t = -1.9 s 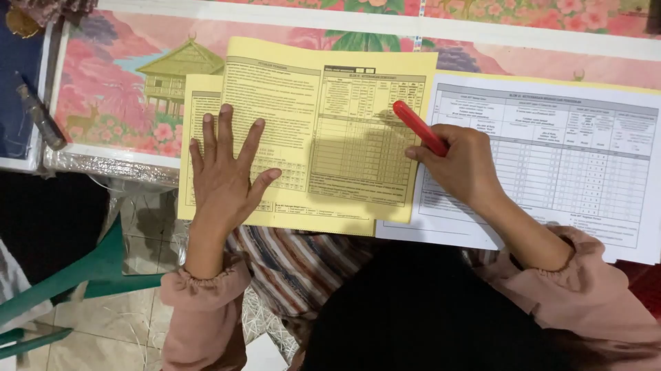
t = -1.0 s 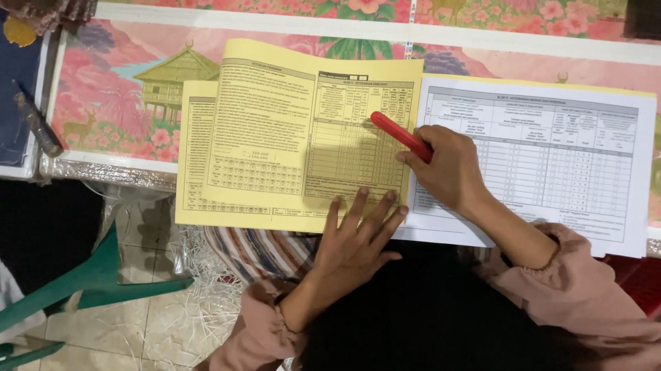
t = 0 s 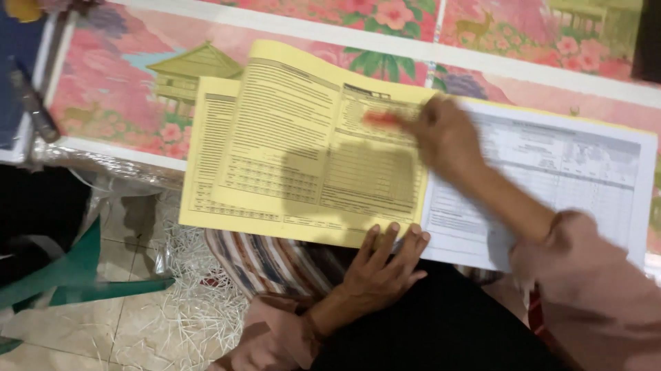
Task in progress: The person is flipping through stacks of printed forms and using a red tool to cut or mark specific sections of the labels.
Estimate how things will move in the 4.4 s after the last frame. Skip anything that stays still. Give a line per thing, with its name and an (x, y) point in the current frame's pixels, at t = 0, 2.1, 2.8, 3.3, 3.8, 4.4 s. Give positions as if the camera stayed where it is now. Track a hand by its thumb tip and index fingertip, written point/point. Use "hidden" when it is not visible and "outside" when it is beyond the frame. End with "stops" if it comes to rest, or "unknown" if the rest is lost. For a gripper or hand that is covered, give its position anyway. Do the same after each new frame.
red cutter tool: (388, 121) outside outside (634, 182) (542, 177) (556, 180)
yellow and white form booklet: (428, 173) (537, 184) (536, 189) (442, 182) (373, 184) (373, 184)
left hand: (430, 274)/(426, 237) (497, 238)/(483, 166) (544, 308)/(517, 206) (306, 196)/(305, 198) (283, 35)/outside outside
right hand: (399, 113)/(424, 139) outside (657, 216)/outside (596, 188)/(592, 177) (565, 184)/(560, 161) (575, 182)/(578, 158)

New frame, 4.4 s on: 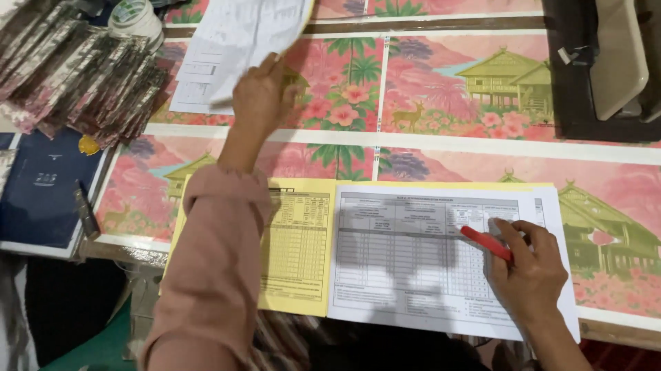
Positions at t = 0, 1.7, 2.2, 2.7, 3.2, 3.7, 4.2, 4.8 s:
red cutter tool: (486, 243) hidden hidden hidden (595, 243) (580, 282) (601, 225) (582, 221)
yellow and white form booklet: (256, 36) (586, 287) (478, 254) (357, 252) (374, 254) (366, 272) (393, 260) (369, 249)
left hand: (298, 87)/(287, 64) (491, 229)/(492, 237) (250, 210)/(238, 197) (138, 290)/(67, 295) (224, 273)/(210, 264) (392, 288)/(381, 230) (437, 295)/(421, 229) (429, 349)/(414, 279)

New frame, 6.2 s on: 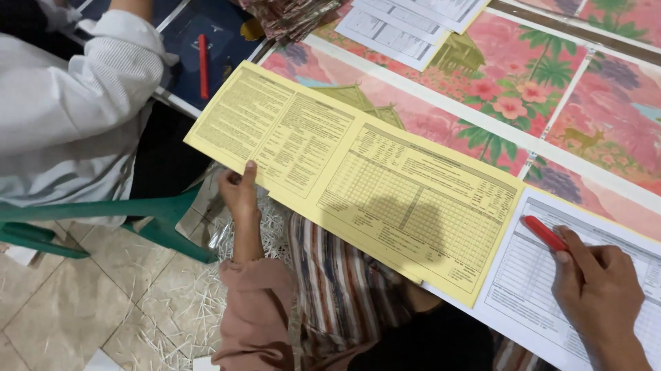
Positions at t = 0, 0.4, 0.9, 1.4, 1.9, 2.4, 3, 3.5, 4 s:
red cutter tool: (546, 234) (574, 261) (548, 221) (521, 211) (526, 205) (519, 203) (524, 209) (455, 179) (325, 124)
yellow and white form booklet: (498, 247) (495, 252) (510, 248) (504, 239) (504, 238) (504, 238) (502, 238) (488, 241) (455, 211)
left hand: (250, 163)/(238, 168) (336, 198)/(349, 214) (364, 273)/(355, 205) (390, 208)/(377, 154) (391, 210)/(377, 157) (391, 208)/(377, 158) (395, 208)/(374, 161) (382, 211)/(358, 172) (368, 213)/(373, 194)
right hand: (568, 252)/(568, 231) (578, 248)/(552, 246) (507, 236)/(516, 241) (497, 230)/(515, 241) (499, 226)/(516, 235) (499, 225)/(514, 233) (503, 231)/(534, 217) (470, 197)/(466, 173) (339, 126)/(317, 115)

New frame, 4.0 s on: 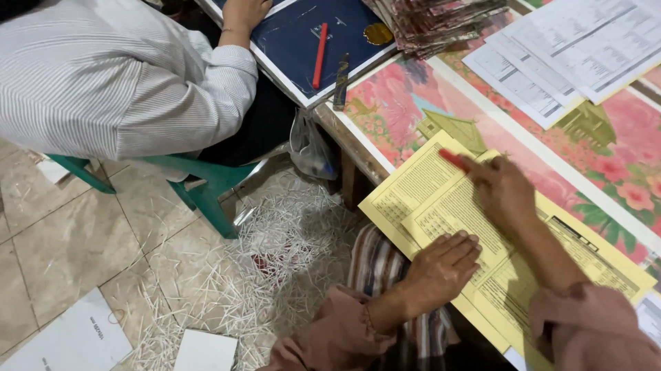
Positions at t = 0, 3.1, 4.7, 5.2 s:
yellow and white form booklet: (578, 299) outside stops
yellow and white form booklet: hidden outside outside (620, 340)
left hand: (481, 269)/(481, 248) outside (460, 93)/(440, 66) (471, 255)/(431, 189)

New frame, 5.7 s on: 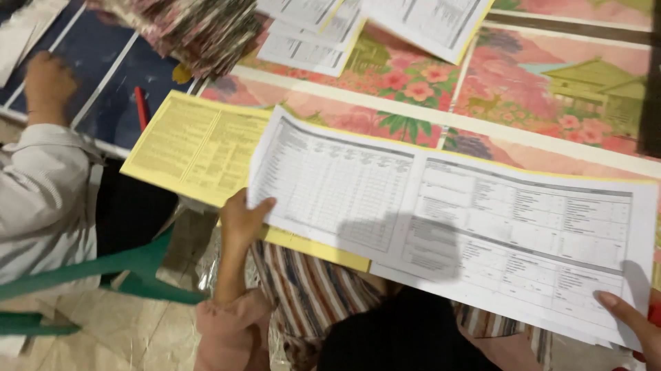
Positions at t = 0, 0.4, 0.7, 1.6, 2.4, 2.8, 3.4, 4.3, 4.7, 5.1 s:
red cutter tool: (655, 312) (651, 287) (657, 285) (637, 283) (660, 287) outside (649, 172) (630, 176) stops
yellow and white form booklet: (408, 214) (390, 207) (408, 214) (407, 214) (418, 217) (415, 217) (415, 215) (410, 216) stops
left hand: (272, 200)/(262, 194) (372, 210)/(367, 168) (436, 258)/(439, 203) (443, 280)/(444, 217) (442, 272)/(441, 212) (445, 253)/(440, 199) (443, 250)/(441, 199) (443, 253)/(440, 202) (441, 258)/(440, 203) (440, 259)/(441, 203)
right hand: (599, 293)/(616, 283) (595, 287)/(637, 269) (599, 281)/(640, 266) (614, 294)/(636, 273) (637, 301)/(635, 301) (641, 246)/(648, 240) (613, 192)/(623, 198) (611, 199)/(619, 206) (621, 200)/(623, 208) (617, 201)/(627, 209)

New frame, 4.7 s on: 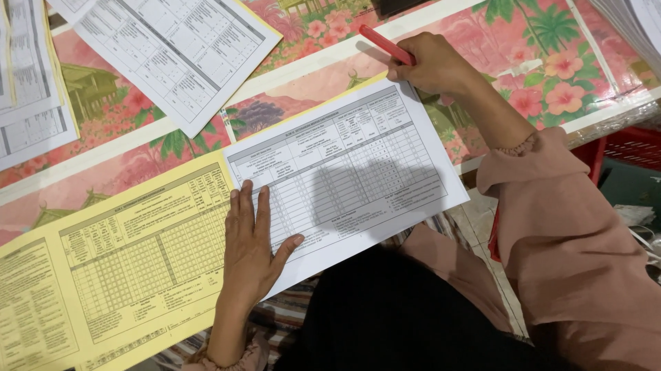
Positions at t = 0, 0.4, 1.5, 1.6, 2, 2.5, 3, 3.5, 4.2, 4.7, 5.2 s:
red cutter tool: (387, 45) (387, 46) (374, 101) (375, 101) (342, 144) (202, 165) (300, 209) (295, 156) (246, 208) stops
yellow and white form booklet: (243, 225) (242, 223) (253, 213) (255, 213) (254, 217) (245, 229) (260, 209) (224, 233) (253, 216) (255, 212) (258, 212)
left hand: (298, 235)/(262, 188) (298, 236)/(262, 187) (343, 283)/(276, 242) (338, 289)/(270, 253) (342, 302)/(280, 273) (323, 314)/(275, 276) (38, 368)/outside (98, 330)/(79, 331) (172, 284)/(131, 243) (186, 284)/(149, 241) (190, 293)/(150, 256)
right hand: (394, 71)/(398, 78) (392, 74)/(402, 77) (370, 146)/(380, 97) (371, 145)/(381, 97) (343, 173)/(340, 135) (219, 151)/(191, 161) (330, 193)/(288, 206) (284, 172)/(292, 167) (250, 227)/(239, 199) (251, 226)/(239, 200) (257, 228)/(242, 202)

